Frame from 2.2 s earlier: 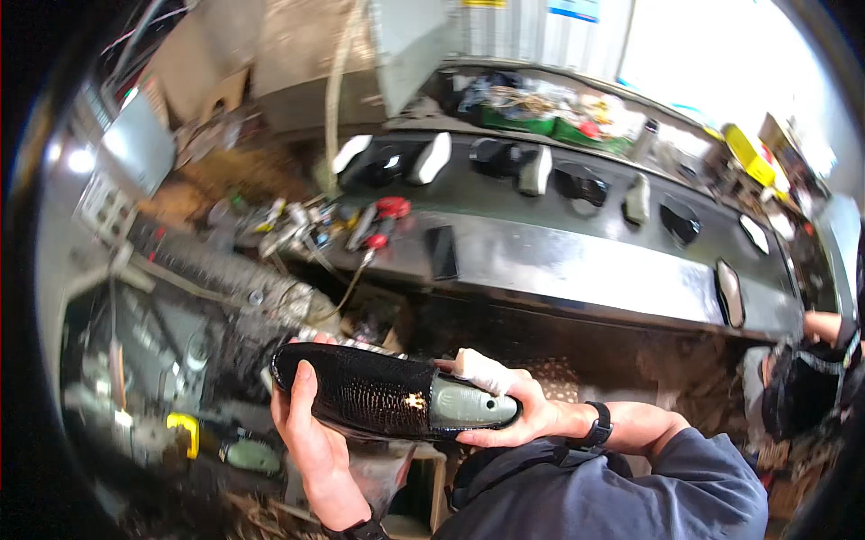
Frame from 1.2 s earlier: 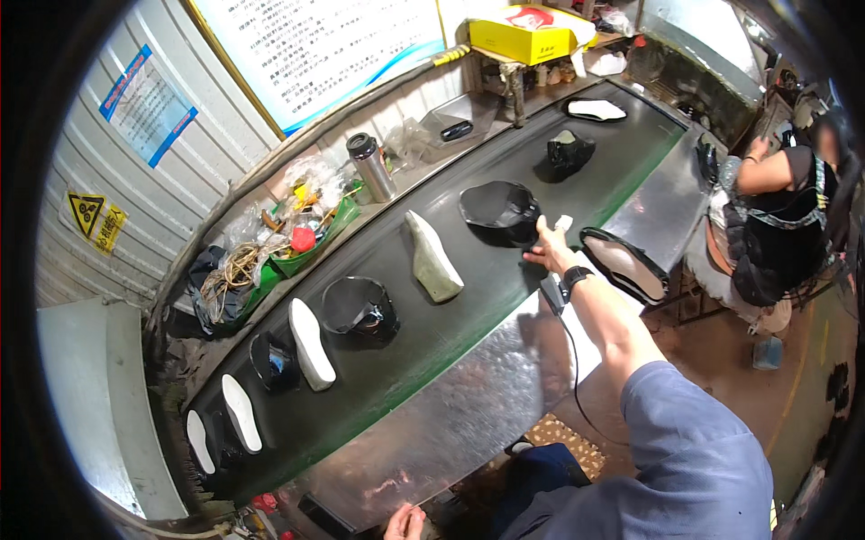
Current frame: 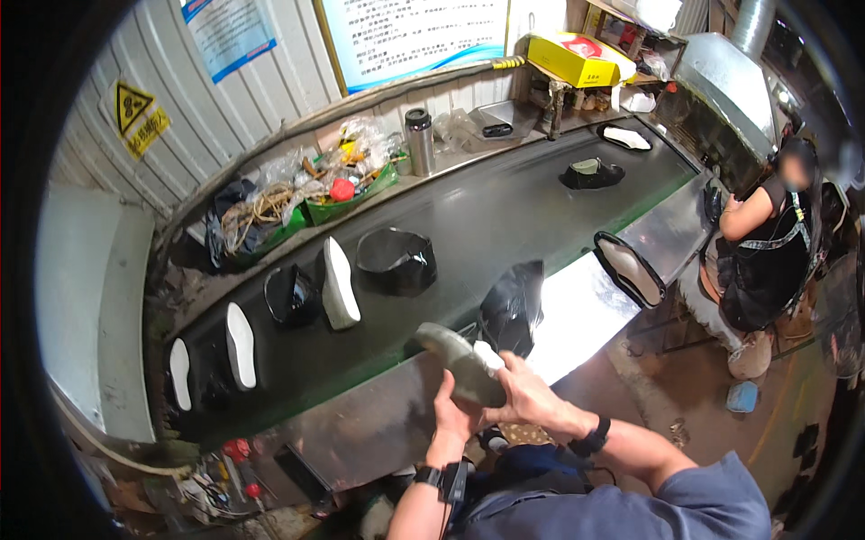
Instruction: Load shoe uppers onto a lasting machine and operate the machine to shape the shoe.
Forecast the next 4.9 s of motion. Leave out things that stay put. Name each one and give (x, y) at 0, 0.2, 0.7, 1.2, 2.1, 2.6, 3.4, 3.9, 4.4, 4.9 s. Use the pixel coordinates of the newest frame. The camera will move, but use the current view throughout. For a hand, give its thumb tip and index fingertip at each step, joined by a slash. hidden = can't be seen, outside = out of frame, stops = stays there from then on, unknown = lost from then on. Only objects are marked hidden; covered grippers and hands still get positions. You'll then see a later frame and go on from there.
black patent shoe upper: (511, 308) (508, 351) (409, 372) (378, 475) (380, 415) (436, 423) (435, 424) (385, 460) outside outside
pale green shoe last: (459, 362) (444, 403) hidden hidden (460, 442) (432, 421) (468, 445) (435, 479) outside outside
left hand: (447, 372)/(471, 365) (454, 404)/(453, 397) (445, 466)/(444, 442) (334, 499)/(382, 447) (323, 425)/(357, 395) (391, 394)/(396, 394) (408, 387)/(386, 393) (332, 435)/(331, 444) outside unknown
right hand: (486, 413)/(494, 369) (527, 408)/(521, 389) (505, 471)/(486, 459) (422, 483)/(403, 426) (419, 432)/(410, 398) (506, 473)/(490, 466) (483, 461)/(467, 426) (445, 481)/(421, 427) outside outside

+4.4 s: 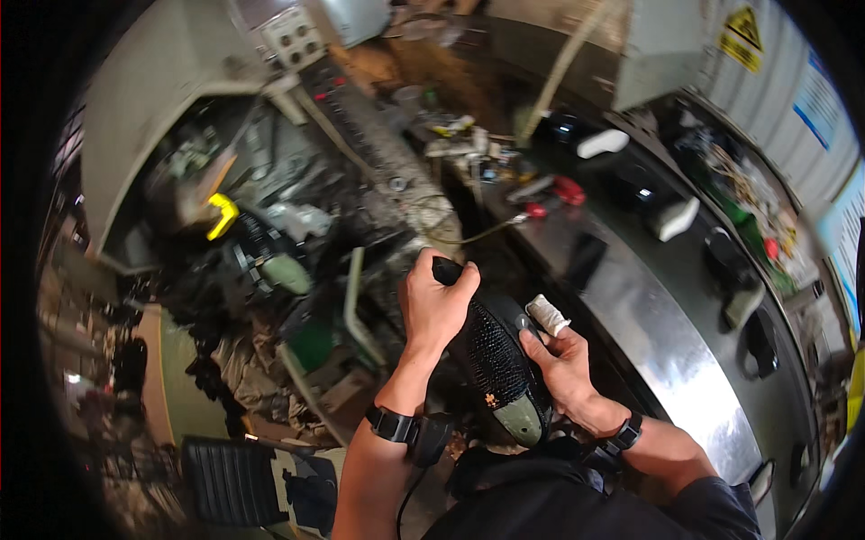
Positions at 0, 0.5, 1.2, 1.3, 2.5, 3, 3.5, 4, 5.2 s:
black loafer on green last: (268, 252) (240, 256) hidden hidden hidden hidden hidden hidden (605, 396)
black patent shoe upper: (492, 351) (320, 324) (290, 294) (291, 292) (303, 297) (303, 295) (297, 299) (297, 299) hidden
pale green shoe last: (516, 416) (338, 393) (292, 330) (292, 327) (308, 332) (311, 335) (316, 341) (316, 341) hidden
left hand: (471, 264)/(450, 270) (296, 276)/(263, 269) (264, 313)/(283, 303) (265, 312)/(284, 302) (285, 313)/(294, 303) (280, 316)/(295, 304) (364, 387)/(371, 382) (367, 418)/(365, 410) (485, 346)/(502, 341)
right hand: (525, 333)/(530, 306) (349, 309)/(356, 304) (306, 278)/(306, 277) (307, 275)/(306, 275) (312, 275)/(312, 276) (320, 276)/(321, 276) (480, 343)/(495, 345) (461, 331)/(476, 324) (616, 389)/(619, 369)

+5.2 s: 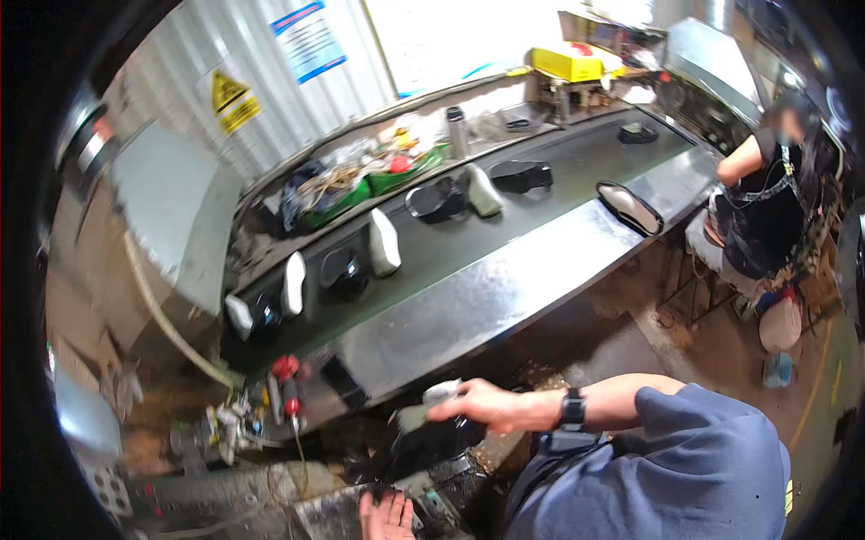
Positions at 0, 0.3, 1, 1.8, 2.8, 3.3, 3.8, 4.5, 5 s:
black loafer on green last: (422, 443) (556, 200) (610, 139) stops
black patent shoe upper: (522, 175) (522, 175) (516, 162) (532, 213) (417, 264) (424, 305) (432, 292) (431, 281) (461, 321)
pale green shoe last: (482, 190) (482, 190) (482, 190) (490, 249) (454, 256) (420, 262) hidden hidden (489, 346)
left hand: (366, 513)/(371, 494) (411, 411)/(411, 406) (423, 397)/(421, 400) (480, 300)/(486, 303) (475, 321)/(470, 300) (380, 298)/(389, 290) (389, 284)/(406, 273) (377, 295)/(410, 277) (422, 299)/(429, 304)
right hand: (433, 417)/(425, 400) (570, 186)/(564, 193) (529, 161)/(532, 160) (515, 287)/(511, 264) (496, 319)/(474, 298) (474, 330)/(463, 304) (460, 312)/(476, 295) (455, 291)/(452, 284) (519, 381)/(514, 374)

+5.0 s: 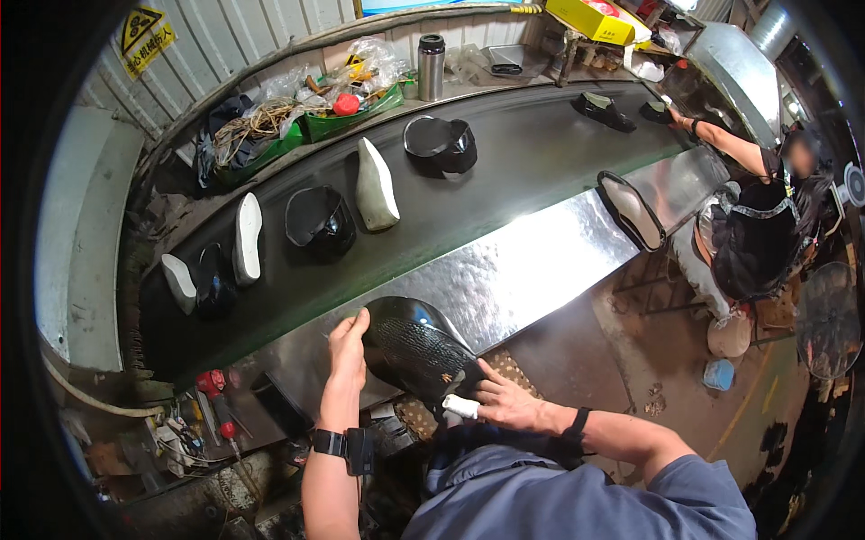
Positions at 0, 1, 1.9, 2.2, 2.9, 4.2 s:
black patent shoe upper: (416, 348) (417, 351) outside outside outside outside
pale green shoe last: (453, 385) (457, 378) outside outside outside outside
left hand: (364, 311)/(372, 314) (384, 319)/(365, 330) (266, 534)/(271, 538) outside outside outside
right hand: (484, 417)/(479, 409) (470, 398)/(451, 356) (338, 525)/(315, 491) outside outside outside

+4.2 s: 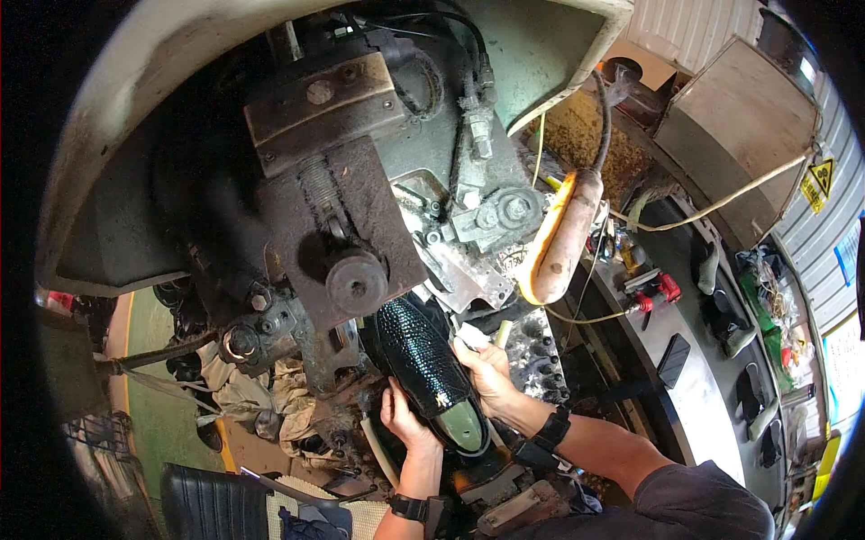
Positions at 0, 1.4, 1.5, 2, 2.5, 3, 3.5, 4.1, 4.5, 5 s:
black patent shoe upper: hidden hidden hidden outside (608, 515) (736, 463) (783, 494) stops
pale green shoe last: hidden hidden hidden outside outside (731, 475) (782, 488) (773, 498) hidden hidden
black patent shoe upper: (770, 444) (770, 444) (770, 444) (770, 444) (770, 444) (770, 444) (770, 444) (793, 446) (790, 451) (759, 489)
pale green shoe last: (762, 420) (762, 420) (762, 420) (762, 420) (762, 420) (762, 420) (762, 420) (762, 420) (785, 430) (765, 456)
left hand: (388, 381)/(403, 371) (416, 447)/(430, 445) (422, 454)/(437, 451) outside/(297, 515) (501, 482)/(532, 437) (735, 408)/(728, 407) (705, 437)/(698, 427) (658, 437)/(650, 430) (687, 438)/(679, 429) (725, 468)/(709, 465)
right hand: (456, 343)/(448, 337) (540, 359)/(544, 354) (550, 357)/(556, 350) (542, 491)/(528, 452) outside/(630, 520) (731, 482)/(718, 477) (774, 509)/(769, 510) (777, 458)/(776, 460) (747, 451)/(762, 446) (721, 496)/(739, 484)

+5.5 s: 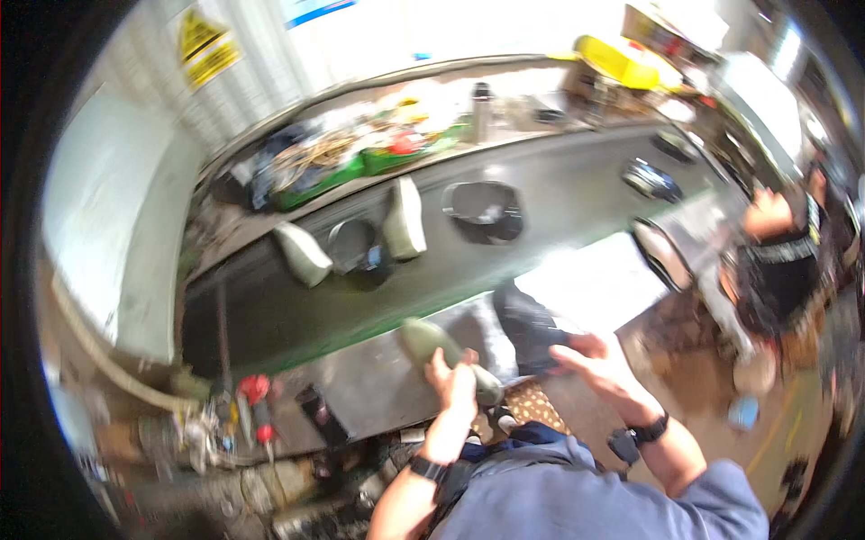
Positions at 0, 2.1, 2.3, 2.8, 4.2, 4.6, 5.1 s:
black patent shoe upper: (530, 327) (468, 358) (468, 350) (471, 367) outside outside outside
pale green shoe last: (443, 355) (495, 390) (495, 383) (502, 397) outside outside outside
left hand: (464, 355)/(444, 348) (426, 320)/(422, 323) (424, 313)/(420, 316) (448, 333)/(427, 335) unknown
right hand: (557, 355)/(553, 338) (507, 430)/(496, 422) (492, 407)/(504, 365) (503, 416)/(501, 375) outside outside outside

